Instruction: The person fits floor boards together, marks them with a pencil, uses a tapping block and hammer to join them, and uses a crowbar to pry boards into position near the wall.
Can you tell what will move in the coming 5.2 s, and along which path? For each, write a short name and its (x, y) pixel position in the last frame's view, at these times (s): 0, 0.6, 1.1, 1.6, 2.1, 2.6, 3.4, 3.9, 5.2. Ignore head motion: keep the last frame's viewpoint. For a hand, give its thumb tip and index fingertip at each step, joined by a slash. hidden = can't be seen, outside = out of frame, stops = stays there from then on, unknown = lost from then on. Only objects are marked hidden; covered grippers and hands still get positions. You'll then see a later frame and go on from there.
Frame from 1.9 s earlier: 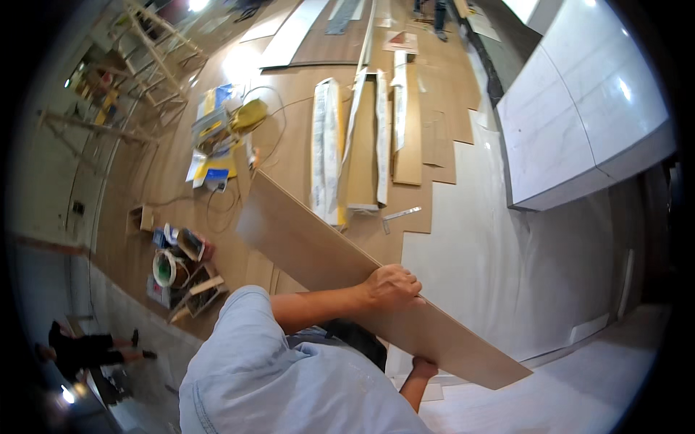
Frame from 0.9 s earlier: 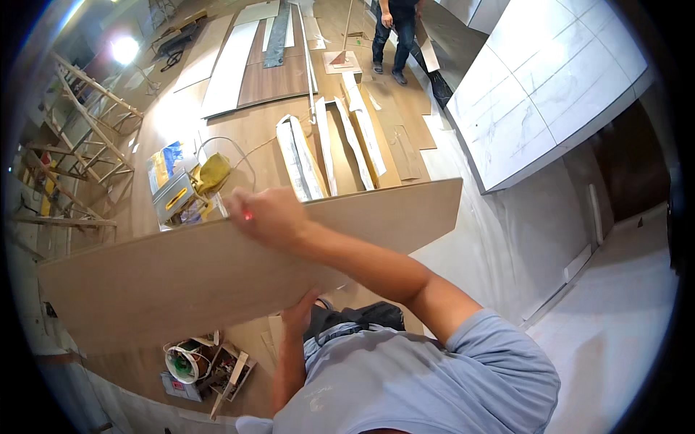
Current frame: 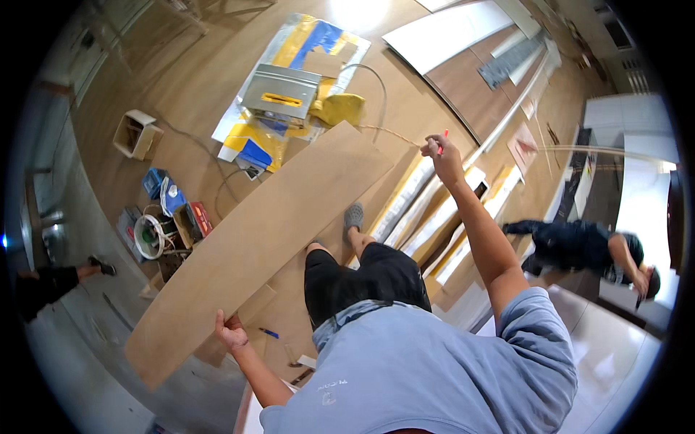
long light wood floor board: (250, 244) (239, 201) (240, 167) (235, 156) (239, 138) (239, 140) (240, 143) (243, 143) (259, 147)
red pencil: (443, 142) (324, 70) (275, 51) (258, 64) (242, 78) (245, 78) (248, 78) (251, 79) (270, 81)
left hand: (218, 312)/(219, 306) (226, 272)/(223, 267) (237, 226)/(234, 225) (236, 208)/(231, 210) (234, 213)/(230, 212) (233, 209)/(229, 209) (233, 210)/(230, 210) (236, 212)/(233, 212) (251, 217)/(248, 217)
right hand: (431, 141)/(428, 142) (395, 95)/(397, 97) (276, 62)/(275, 62) (252, 78)/(254, 78) (243, 84)/(238, 83) (249, 83)/(242, 83) (252, 84)/(246, 83) (254, 83)/(251, 83) (273, 86)/(267, 84)

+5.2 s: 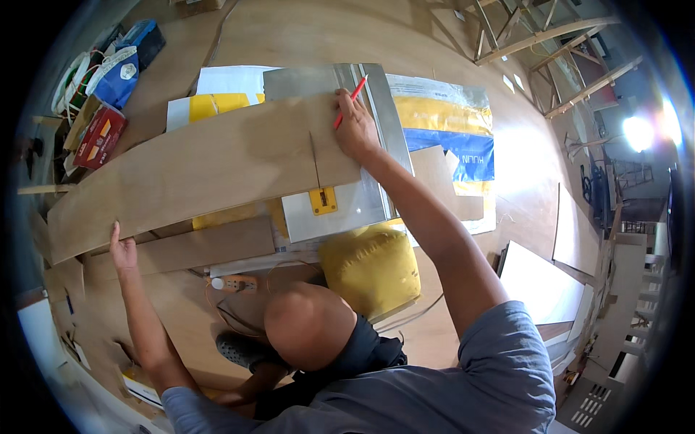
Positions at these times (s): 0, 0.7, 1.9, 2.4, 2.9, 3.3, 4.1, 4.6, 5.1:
long light wood floor board: (201, 168) (195, 196) (82, 334) hidden hidden hidden hidden hidden hidden
red pencil: (350, 102) (359, 129) hidden hidden hidden hidden hidden hidden hidden
left hand: (113, 225)/(113, 218) (121, 246)/(121, 238) (90, 376)/(88, 371) unknown
right hand: (340, 116)/(338, 101) (352, 145)/(346, 129) (389, 70)/(392, 72) unknown

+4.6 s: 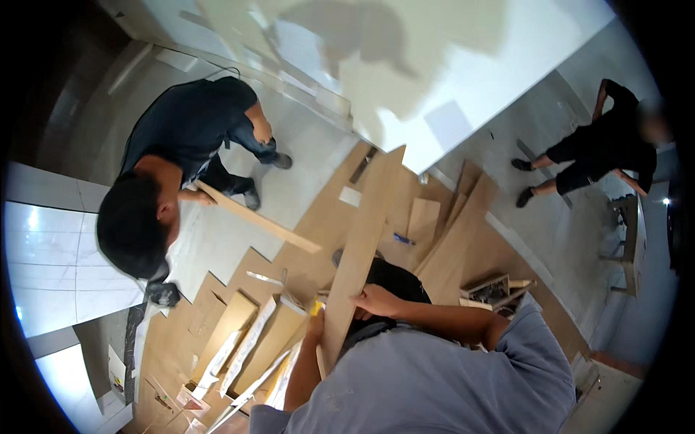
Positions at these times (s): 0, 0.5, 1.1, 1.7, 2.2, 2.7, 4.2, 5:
long light wood floor board: (362, 244) (334, 224) (332, 214) (319, 199) (314, 186) (310, 186) (303, 203) (305, 203)
red pencil: hidden hidden hidden hidden (337, 180) (334, 181) (343, 166) (329, 136)
left hand: (322, 308)/(321, 316) (310, 299)/(315, 314) (305, 268)/(306, 277) (290, 210)/(286, 217) (281, 203)/(279, 208) (278, 203)/(276, 206) (293, 185)/(289, 192) (287, 188)/(288, 193)
right hand: (351, 300)/(353, 305) (338, 228)/(346, 236) (344, 185)/(346, 192) (341, 174)/(342, 179) (331, 178)/(334, 183) (328, 180)/(331, 182) (339, 173)/(338, 169) (328, 146)/(326, 140)

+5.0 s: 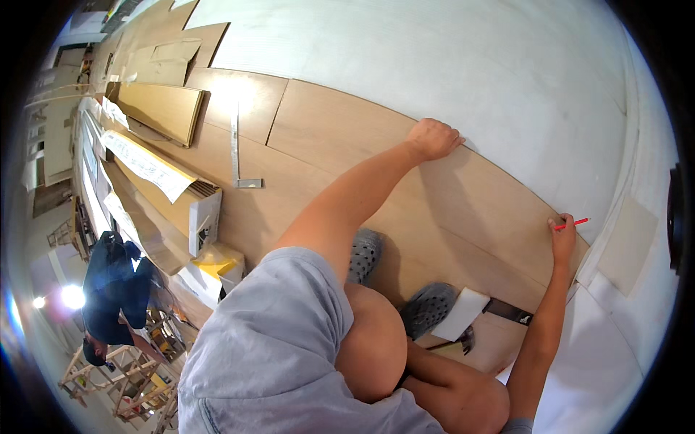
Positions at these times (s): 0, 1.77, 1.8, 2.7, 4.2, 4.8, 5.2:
long light wood floor board: (429, 182) (487, 209) (487, 208) (481, 202) (452, 184) (423, 172) (420, 173)
red pencil: (571, 224) (566, 272) (567, 273) (573, 252) (565, 193) (573, 201) (571, 199)
left hand: (461, 140)/(446, 141) (349, 107)/(348, 97) (349, 108)/(348, 97) (351, 105)/(349, 96) (374, 138)/(386, 108) (384, 144)/(392, 109) (381, 141)/(392, 108)
right hand: (551, 221)/(561, 216) (552, 269)/(565, 264) (553, 268)/(566, 263) (560, 249)/(570, 246) (538, 224)/(550, 207) (545, 228)/(556, 211) (542, 225)/(554, 206)

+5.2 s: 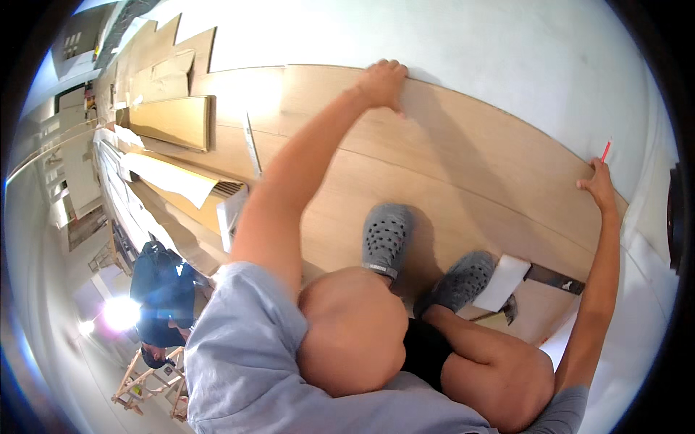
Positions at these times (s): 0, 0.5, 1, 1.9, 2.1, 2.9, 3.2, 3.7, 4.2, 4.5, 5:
long light wood floor board: (445, 136) (436, 132) (433, 136) (454, 136) (465, 135) (465, 124) (471, 134) (458, 147) (440, 159) stops
red pencil: (606, 152) (608, 149) (609, 152) (606, 146) (607, 149) (493, 324) (502, 324) (517, 323) (534, 322) (557, 307) (515, 85)
claw hammer with yellowish handle: (500, 311) (500, 311) (500, 311) (500, 311) (500, 311) (492, 309) hidden hidden hidden (527, 300) (459, 98)
white tapping block: (502, 283) (502, 283) (502, 283) (502, 283) (502, 283) (502, 283) (502, 283) (502, 283) (502, 283) (534, 269) (457, 91)
left hand: (397, 108)/(402, 73) (319, 97)/(339, 64) (319, 97)/(337, 62) (390, 104)/(398, 69) (411, 110)/(420, 77) (390, 101)/(398, 72) (408, 107)/(413, 77) (426, 122)/(430, 91) (422, 85)/(407, 82) (370, 67)/(359, 73) (366, 64)/(359, 75)
right hand: (580, 181)/(589, 159) (582, 183)/(592, 161) (585, 185)/(595, 163) (579, 181)/(591, 162) (579, 181)/(588, 164) (477, 309)/(491, 313) (489, 313)/(502, 314) (501, 318)/(515, 319) (504, 332)/(516, 332) (523, 319)/(537, 319) (496, 134)/(512, 121)

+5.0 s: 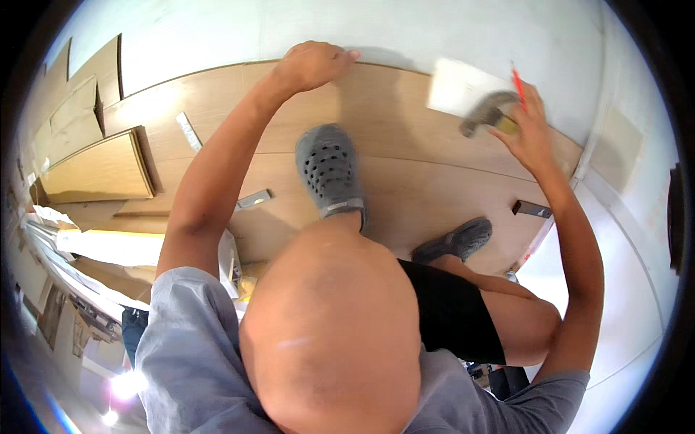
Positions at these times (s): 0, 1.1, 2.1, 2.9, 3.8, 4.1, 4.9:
claw hammer with yellowish handle: (497, 119) outside hidden (559, 59) (559, 93) (559, 103) (545, 80)
white tapping block: (467, 90) (373, 45) (374, 43) (384, 52) (505, 86) stops
left hand: (359, 57)/(336, 65) (351, 54)/(321, 38) (346, 53)/(316, 35) (391, 64)/(366, 52) (503, 100)/(484, 73) stops
right hand: (498, 129)/(516, 120) (454, 13)/(464, 5) (494, 9)/(496, 11) (560, 65)/(558, 62) (577, 72)/(577, 70) (572, 93)/(571, 86) (562, 73)/(559, 65)

